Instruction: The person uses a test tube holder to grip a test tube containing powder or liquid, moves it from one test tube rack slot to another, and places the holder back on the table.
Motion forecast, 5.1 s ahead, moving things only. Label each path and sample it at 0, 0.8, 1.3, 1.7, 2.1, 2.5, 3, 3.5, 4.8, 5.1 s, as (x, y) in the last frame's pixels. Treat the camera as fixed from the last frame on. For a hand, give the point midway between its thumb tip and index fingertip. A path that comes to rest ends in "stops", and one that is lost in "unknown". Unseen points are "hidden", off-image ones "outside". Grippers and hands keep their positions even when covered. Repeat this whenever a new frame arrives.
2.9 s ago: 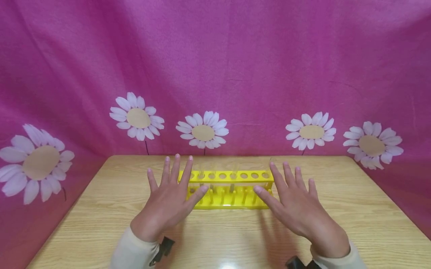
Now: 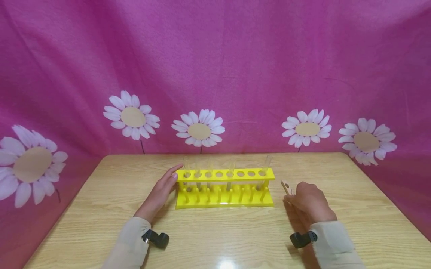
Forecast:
wooden test tube holder: (290, 194) (290, 194) (290, 194) (291, 191) (295, 181) (296, 175) (296, 166) (291, 161) (263, 161) (258, 157)
right hand: (291, 199) (294, 200) (294, 200) (298, 197) (297, 189) (296, 182) (297, 173) (290, 163) (262, 168) (259, 168)

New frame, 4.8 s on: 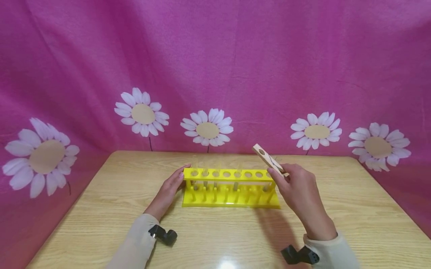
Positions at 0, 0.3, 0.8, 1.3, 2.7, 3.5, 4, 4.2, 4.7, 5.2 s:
wooden test tube holder: (272, 162) (268, 158) (261, 162) (257, 164) (248, 176) (247, 177) (248, 178) (249, 178) (250, 176) (251, 174)
right hand: (271, 170) (268, 170) (262, 173) (259, 177) (254, 186) (253, 187) (254, 187) (254, 186) (254, 182) (258, 181)

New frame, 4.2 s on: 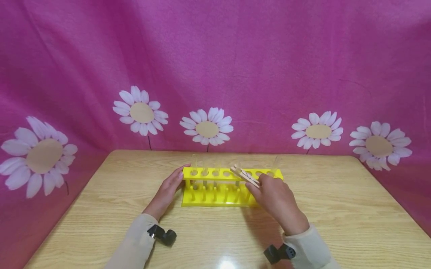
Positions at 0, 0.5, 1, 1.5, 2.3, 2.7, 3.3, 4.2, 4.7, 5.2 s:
wooden test tube holder: (249, 178) (251, 176) (251, 173) (256, 168) (253, 166) (260, 163) (269, 161) (266, 167) (263, 172) (262, 174)
glass test tube with gray powder: (238, 173) (238, 172) (240, 169) (246, 161) (242, 159) (248, 156) (256, 154) (254, 159) (252, 167) (251, 169)
right hand: (254, 186) (254, 182) (258, 181) (261, 176) (257, 174) (262, 172) (272, 170) (270, 175) (268, 179) (268, 182)

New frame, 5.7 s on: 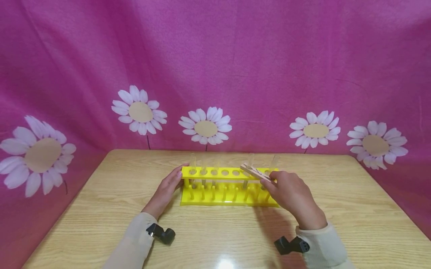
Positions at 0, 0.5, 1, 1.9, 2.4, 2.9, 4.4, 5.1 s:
wooden test tube holder: (259, 175) (259, 175) (258, 174) (258, 174) (260, 167) (264, 163) (294, 153) (301, 156)
right hand: (264, 183) (264, 183) (264, 183) (265, 182) (267, 178) (268, 172) (292, 160) (303, 160)

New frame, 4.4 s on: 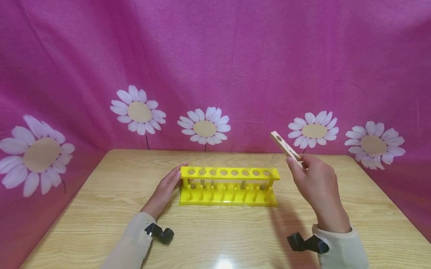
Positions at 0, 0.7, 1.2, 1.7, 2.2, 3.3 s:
wooden test tube holder: (292, 153) (299, 155) (301, 164) (300, 176) (297, 186) (294, 197)
right hand: (290, 160) (301, 160) (304, 170) (301, 183) (298, 192) (295, 201)

